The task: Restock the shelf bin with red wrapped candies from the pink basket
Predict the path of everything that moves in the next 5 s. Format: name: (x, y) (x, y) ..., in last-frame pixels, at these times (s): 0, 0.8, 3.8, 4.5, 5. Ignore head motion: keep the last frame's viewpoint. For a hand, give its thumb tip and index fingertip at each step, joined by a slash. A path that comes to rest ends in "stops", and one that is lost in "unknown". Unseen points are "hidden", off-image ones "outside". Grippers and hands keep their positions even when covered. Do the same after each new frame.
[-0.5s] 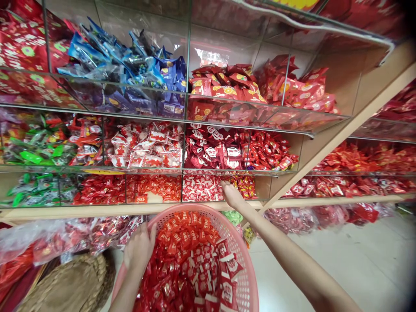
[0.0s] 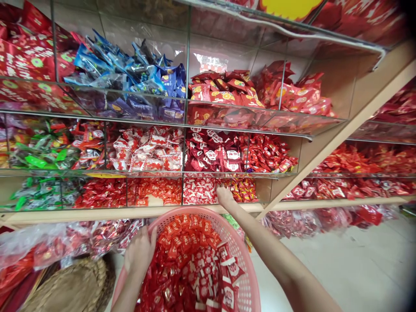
right hand: (219, 194)/(217, 189) (224, 200)/(220, 202) (205, 263)/(203, 260) (217, 265)/(218, 272) (216, 265)/(215, 271)

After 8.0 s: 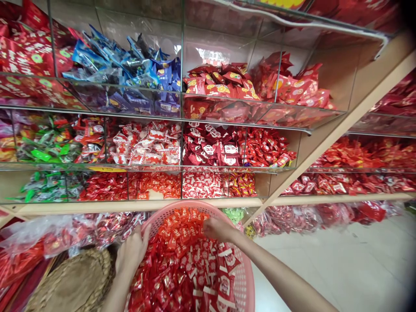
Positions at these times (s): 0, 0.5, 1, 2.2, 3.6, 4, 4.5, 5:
red and white wrapped candy: (205, 223) (217, 182) (217, 185) hidden hidden hidden hidden hidden
red and white wrapped candy: hidden hidden hidden (207, 242) (213, 186) (212, 185) hidden hidden
right hand: (208, 232)/(206, 234) (213, 188)/(215, 185) (213, 189)/(216, 189) (207, 244)/(210, 241) (214, 192)/(212, 189) (215, 195)/(211, 192) (210, 201)/(208, 197) (204, 249)/(200, 241)

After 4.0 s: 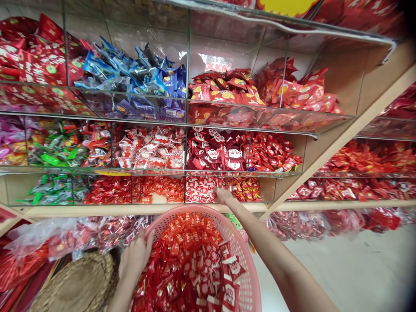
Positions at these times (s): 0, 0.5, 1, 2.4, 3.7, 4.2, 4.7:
red and white wrapped candy: hidden hidden (205, 240) (215, 192) hidden hidden hidden
right hand: (218, 199)/(215, 197) (214, 206)/(211, 201) (207, 255)/(203, 247) (212, 198)/(215, 196) (203, 194)/(208, 194) (203, 195)/(208, 193) (211, 205)/(216, 204)

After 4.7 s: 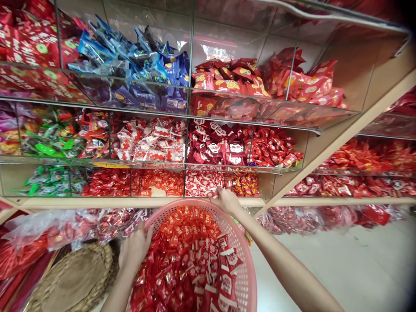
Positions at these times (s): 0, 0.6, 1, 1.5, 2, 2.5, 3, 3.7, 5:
red and white wrapped candy: hidden (197, 249) (208, 198) (213, 186) hidden hidden hidden hidden hidden
red and white wrapped candy: hidden hidden hidden hidden hidden (198, 238) (199, 246) (199, 243) (222, 239)
left hand: (150, 226)/(143, 223) (150, 227)/(143, 224) (150, 226)/(144, 225) (150, 227)/(144, 224) (149, 226)/(143, 224) (194, 232)/(196, 231) (196, 243)/(196, 246) (196, 241)/(195, 241) (204, 257)/(208, 264)
right hand: (211, 199)/(215, 198) (197, 268)/(199, 255) (204, 205)/(207, 207) (209, 186)/(215, 187) (210, 188)/(213, 189) (200, 243)/(200, 236) (206, 248)/(204, 248) (209, 242)/(207, 252) (231, 239)/(230, 251)

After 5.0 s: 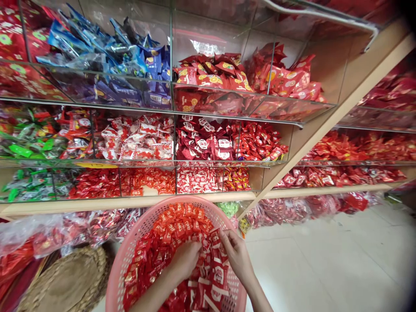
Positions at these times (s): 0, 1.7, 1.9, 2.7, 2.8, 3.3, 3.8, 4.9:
red and white wrapped candy: (214, 233) (208, 186) hidden hidden hidden hidden hidden hidden
red and white wrapped candy: hidden hidden hidden (206, 222) (204, 206) (212, 182) hidden hidden
left hand: (197, 252)/(201, 258) (154, 214)/(150, 209) stops
right hand: (222, 232)/(221, 244) (206, 190)/(208, 191) (206, 186)/(209, 188) (201, 238)/(203, 230) (204, 212)/(205, 210) (209, 188)/(210, 188) (213, 188)/(213, 188) (196, 242)/(201, 246)

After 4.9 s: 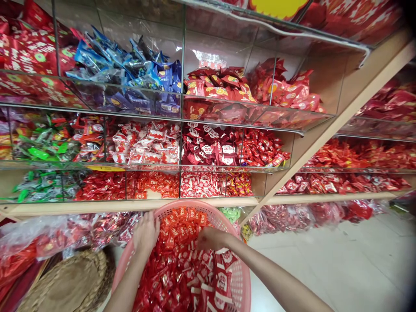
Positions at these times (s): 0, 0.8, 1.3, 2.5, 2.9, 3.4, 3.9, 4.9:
red and white wrapped candy: (198, 245) (206, 191) hidden hidden hidden hidden hidden hidden
red and white wrapped candy: hidden hidden hidden (199, 205) (205, 183) (205, 184) hidden hidden
right hand: (199, 247)/(204, 251) (202, 190)/(206, 193) unknown

